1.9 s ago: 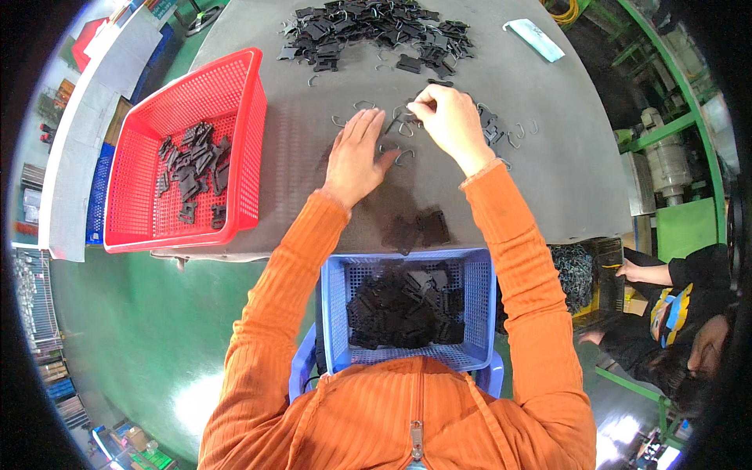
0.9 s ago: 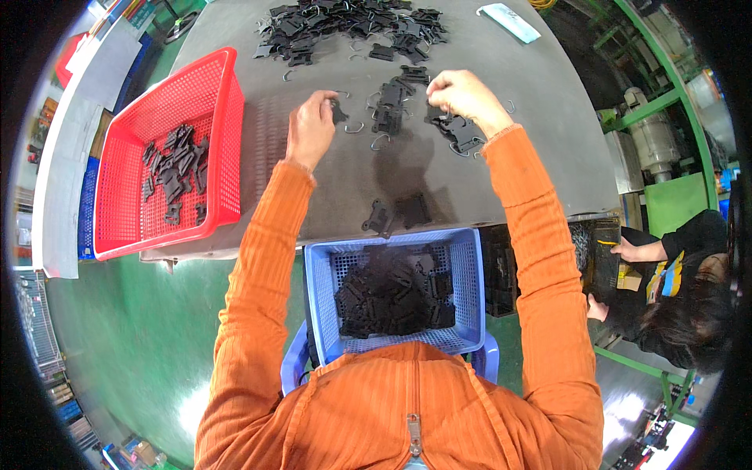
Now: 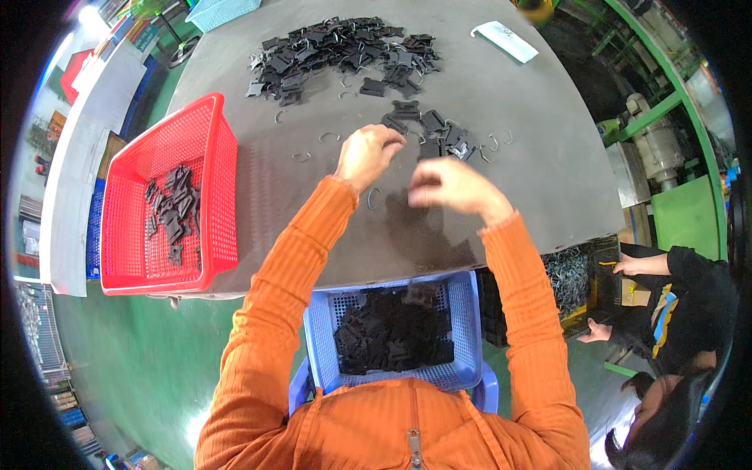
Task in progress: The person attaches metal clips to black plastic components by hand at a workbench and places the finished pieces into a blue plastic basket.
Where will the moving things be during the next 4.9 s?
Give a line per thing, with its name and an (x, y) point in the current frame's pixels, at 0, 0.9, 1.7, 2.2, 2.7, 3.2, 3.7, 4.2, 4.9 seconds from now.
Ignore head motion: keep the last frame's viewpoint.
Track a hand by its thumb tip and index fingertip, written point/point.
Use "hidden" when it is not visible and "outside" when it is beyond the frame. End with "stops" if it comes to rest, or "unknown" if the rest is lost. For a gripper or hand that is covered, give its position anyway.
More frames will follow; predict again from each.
black plastic buckle: hidden hidden hidden hidden hidden (394, 130) (393, 127) (380, 174) hidden
handful of black plastic buckles: hidden hidden hidden hidden (453, 181) (453, 181) (438, 157) (438, 182) (414, 189)
left hand: (399, 145)/(399, 136) (350, 140)/(356, 137) (408, 134)/(406, 129) (412, 130)/(409, 126) (408, 127)/(408, 122) (433, 161)/(455, 147) (395, 140)/(381, 116) (376, 176)/(373, 166) (395, 251)/(396, 236)
right hand: (418, 200)/(419, 190) (445, 129)/(445, 123) (453, 153)/(452, 150) (467, 166)/(465, 161) (484, 165)/(483, 158) (471, 148)/(472, 144) (428, 134)/(441, 124) (442, 185)/(443, 163) (426, 190)/(425, 176)

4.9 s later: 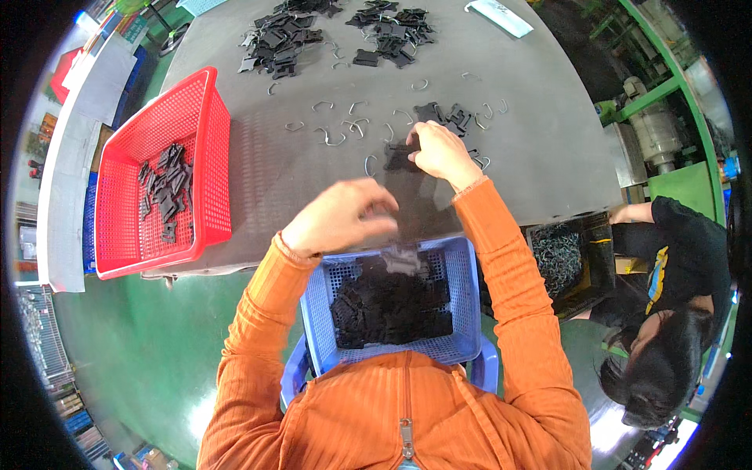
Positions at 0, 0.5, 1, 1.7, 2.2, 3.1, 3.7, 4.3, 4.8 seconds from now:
handful of black plastic buckles: (402, 156) (387, 240) hidden hidden hidden hidden hidden hidden hidden
black plastic buckle: hidden hidden hidden (428, 123) (424, 199) hidden hidden hidden hidden
black plastic buckle: hidden hidden hidden (393, 115) (399, 147) (402, 147) hidden hidden hidden
bunch of metal hooks: (343, 127) (343, 127) (343, 127) (343, 127) (343, 127) (343, 127) (343, 127) (351, 89) (393, 124)
left hand: (384, 215)/(385, 200) (352, 135)/(359, 111) (436, 106)/(432, 101) (385, 102)/(388, 100) (387, 213)/(388, 190) (404, 162)/(396, 141) (326, 133)/(313, 112) (351, 69)/(330, 41) (375, 124)/(375, 100)
right hand: (414, 156)/(413, 143) (388, 249)/(390, 215) (408, 217)/(413, 197) (422, 137)/(435, 109) (422, 186)/(422, 171) (458, 152)/(468, 133) (388, 112)/(401, 90) (485, 94)/(493, 81) (411, 125)/(403, 101)

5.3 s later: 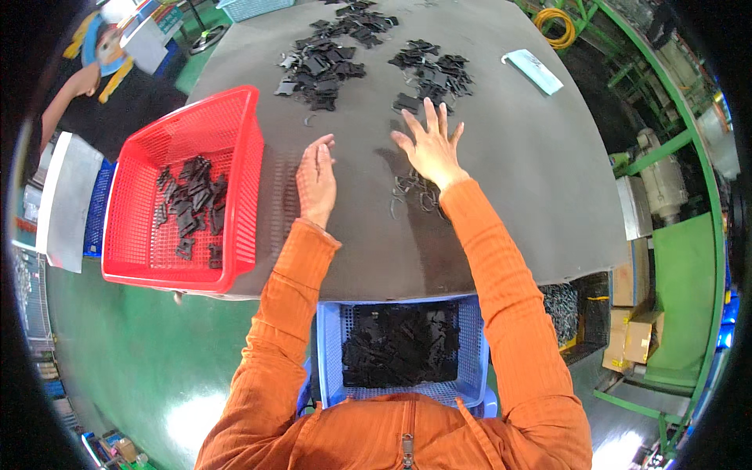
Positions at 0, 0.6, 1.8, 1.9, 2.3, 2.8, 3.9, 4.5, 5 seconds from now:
pile of black buckles and hooks: (434, 72) (434, 72) (434, 72) (434, 72) (434, 72) (427, 81) (439, 181) (436, 172) (432, 186)
left hand: (320, 148)/(327, 137) (356, 130)/(376, 141) (306, 127)/(326, 132) (299, 132)/(323, 136) (346, 106)/(357, 110) (391, 74)/(383, 62) (352, 154)/(344, 143) (357, 150)/(363, 148) (427, 209)/(415, 191)
right hand: (396, 140)/(408, 116) (357, 239)/(358, 203) (457, 240)/(474, 211) (475, 243)/(492, 218) (545, 223)/(556, 208) (422, 46)/(430, 34) (461, 99)/(465, 90) (441, 141)/(440, 134) (442, 152)/(449, 152)

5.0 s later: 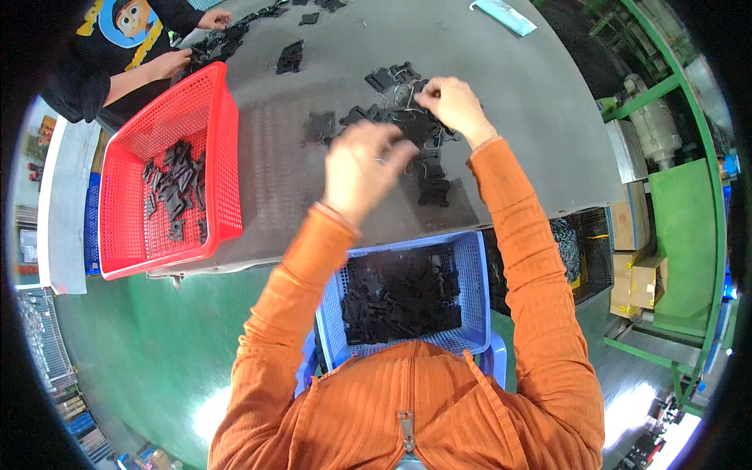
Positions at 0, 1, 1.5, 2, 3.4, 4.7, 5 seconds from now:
pile of black buckles and hooks: (405, 123) (393, 126) (389, 111) stops
black plastic buckle: hidden hidden (307, 137) (309, 131) (314, 133) (324, 171) (375, 272)
handful of black plastic buckles: hidden hidden hidden (358, 131) (345, 136) (365, 175) (405, 256)
left hand: (404, 147)/(390, 131) (335, 99)/(331, 98) (306, 130)/(303, 125) (280, 115)/(283, 110) (318, 137)/(302, 124) (321, 191)/(315, 157) (366, 270)/(376, 251)
right hand: (415, 94)/(423, 94) (394, 86)/(406, 89) (452, 101)/(457, 93) (360, 118)/(373, 107) (350, 139)/(368, 114) (372, 189)/(358, 151) (413, 266)/(394, 241)

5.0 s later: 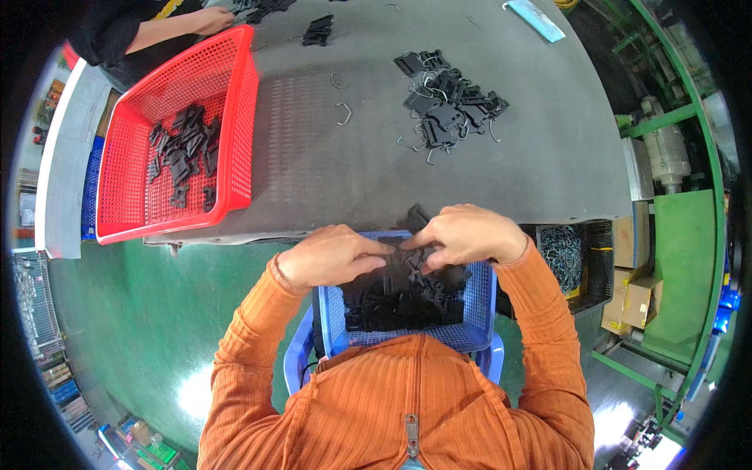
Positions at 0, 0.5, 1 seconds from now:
left hand: (379, 254)/(391, 236) (424, 105)/(416, 84) (401, 101)/(390, 82)
right hand: (427, 254)/(410, 227) (474, 99)/(477, 95) (455, 66)/(461, 67)

